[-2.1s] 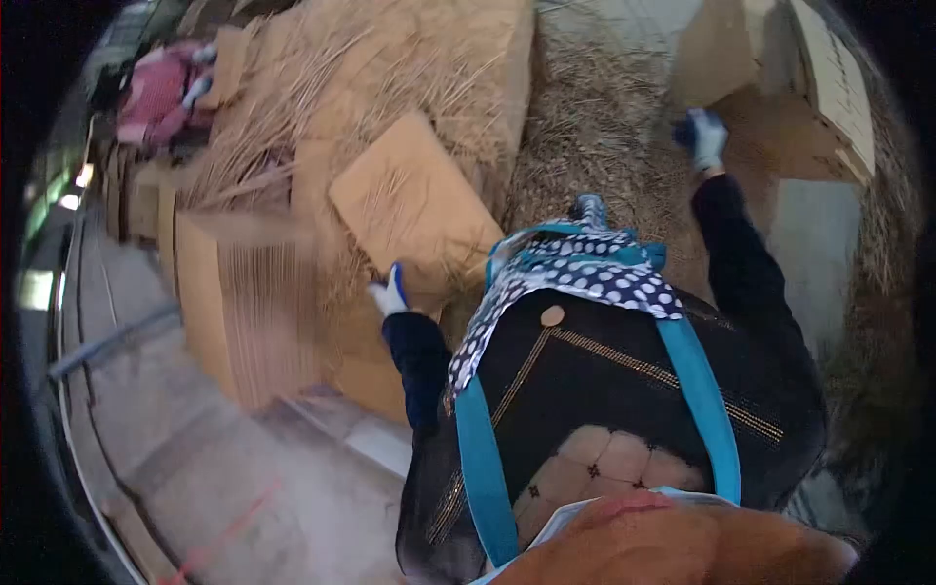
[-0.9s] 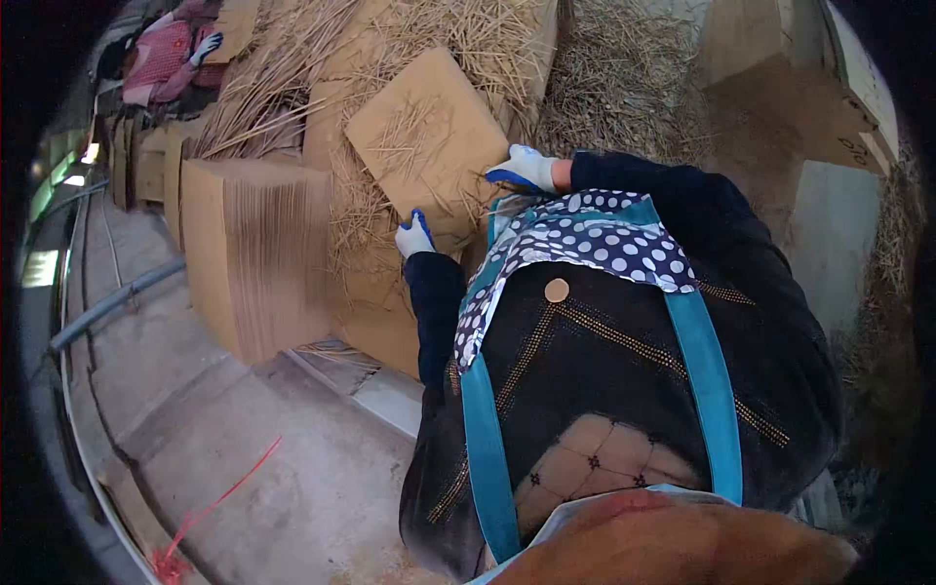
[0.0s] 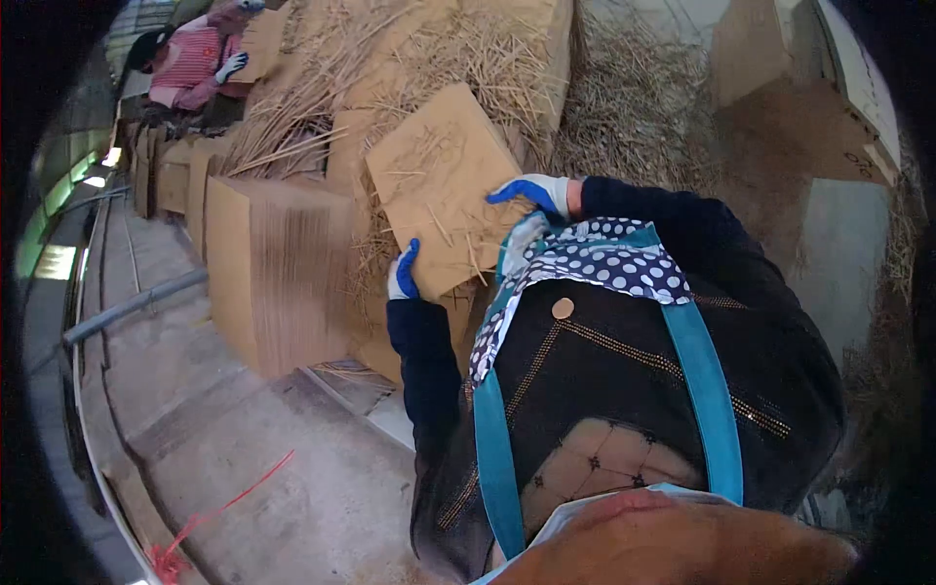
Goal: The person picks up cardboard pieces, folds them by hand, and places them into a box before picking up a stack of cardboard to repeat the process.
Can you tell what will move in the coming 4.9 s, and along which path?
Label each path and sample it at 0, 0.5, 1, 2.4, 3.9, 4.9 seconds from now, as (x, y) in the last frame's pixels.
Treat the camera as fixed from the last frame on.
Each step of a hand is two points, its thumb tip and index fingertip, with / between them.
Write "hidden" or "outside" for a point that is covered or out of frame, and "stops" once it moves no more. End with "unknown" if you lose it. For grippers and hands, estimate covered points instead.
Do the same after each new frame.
bundle of die-cut cardboard sheets: (446, 187) (368, 135) (383, 125) (371, 87) (380, 105) (384, 130)
left hand: (414, 243)/(425, 239) (426, 207)/(402, 201) (386, 216)/(414, 199) (438, 165)/(411, 161) (408, 229)/(402, 210) (458, 231)/(447, 210)
right hand: (502, 212)/(487, 200) (460, 172)/(463, 152) (471, 150)/(449, 146) (469, 132)/(476, 107) (512, 126)/(498, 127) (506, 141)/(511, 112)

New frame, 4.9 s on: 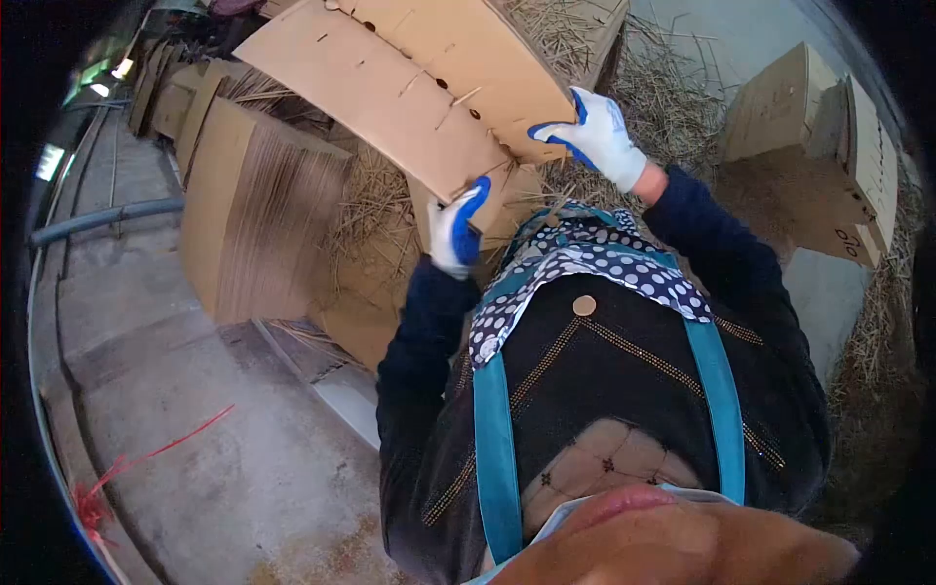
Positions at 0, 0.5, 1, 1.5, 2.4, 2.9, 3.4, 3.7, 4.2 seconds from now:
bundle of die-cut cardboard sheets: (424, 85) (432, 107) (452, 62) (459, 72) (431, 136) (438, 117) (449, 126) (455, 139) (456, 130)
stack of slotted cardboard pieces: hidden hidden hidden hidden hidden hidden hidden (379, 138) (387, 156)
left hand: (471, 203)/(464, 180) (422, 236)/(421, 195) (425, 207)/(426, 186) (437, 207)/(437, 184) (382, 223)/(351, 196) (356, 159)/(326, 139) (369, 168)/(361, 139) (368, 135)/(377, 101) (359, 152)/(354, 130)
right hand: (546, 127)/(556, 104) (582, 145)/(562, 124) (597, 116)/(584, 93) (590, 134)/(577, 116) (537, 135)/(529, 111) (524, 112)/(517, 90) (544, 124)/(526, 82) (535, 138)/(506, 90) (560, 106)/(543, 84)

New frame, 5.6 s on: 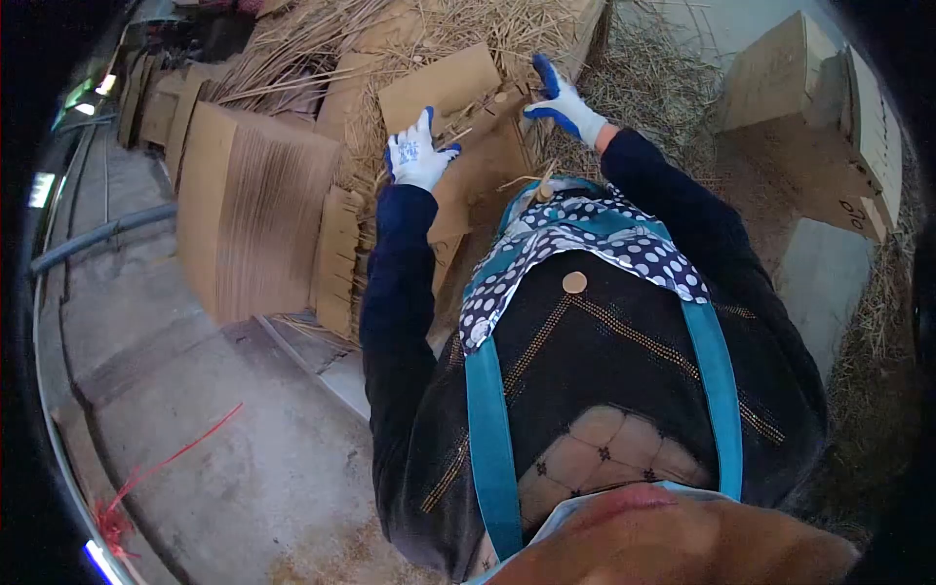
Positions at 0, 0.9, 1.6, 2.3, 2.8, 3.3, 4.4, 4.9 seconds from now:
bundle of die-cut cardboard sheets: (475, 146) (478, 150) (475, 149) (475, 145) (470, 154) (451, 167) (453, 160) (441, 158)
bunch of thin cardboard scrap strips: hidden hidden hidden hidden (438, 138) (334, 129) hidden hidden
left hand: (456, 151)/(430, 115) (466, 136)/(435, 121) (465, 134)/(434, 119) (468, 136)/(442, 122) (446, 141)/(432, 126) (327, 131)/(339, 117) (432, 148)/(415, 122) (398, 181)/(358, 154)
right hand: (525, 104)/(539, 54) outside (480, 106)/(459, 75) (467, 22)/(463, 12) (483, 124)/(468, 111) (484, 123)/(469, 113) (494, 118)/(477, 108) (495, 111)/(478, 103)

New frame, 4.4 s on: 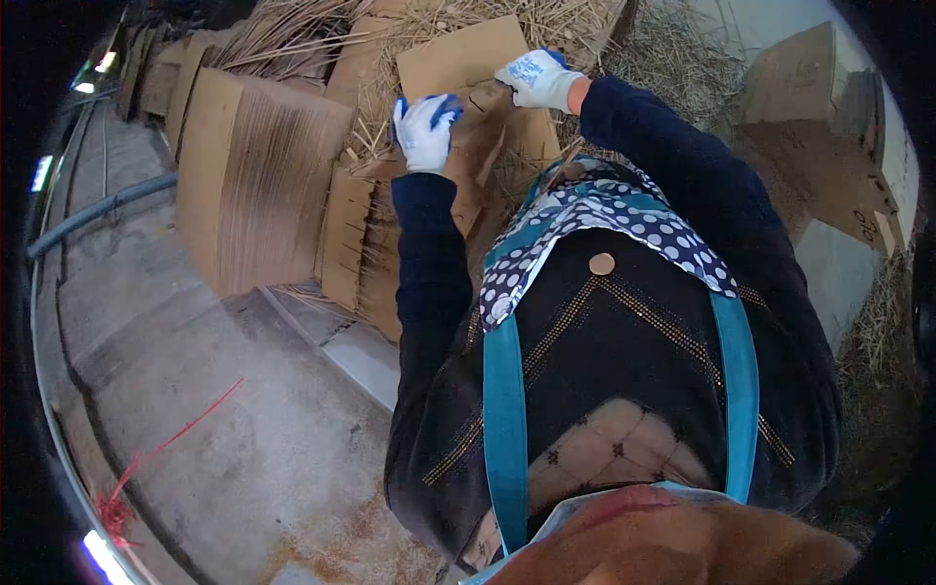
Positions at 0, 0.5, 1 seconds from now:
bundle of die-cut cardboard sheets: (475, 129) (462, 126) (456, 149)
left hand: (455, 115)/(438, 88) (417, 147)/(376, 118) (409, 133)/(403, 134)
right hand: (520, 90)/(503, 78) (522, 83)/(503, 73) (475, 124)/(447, 100)

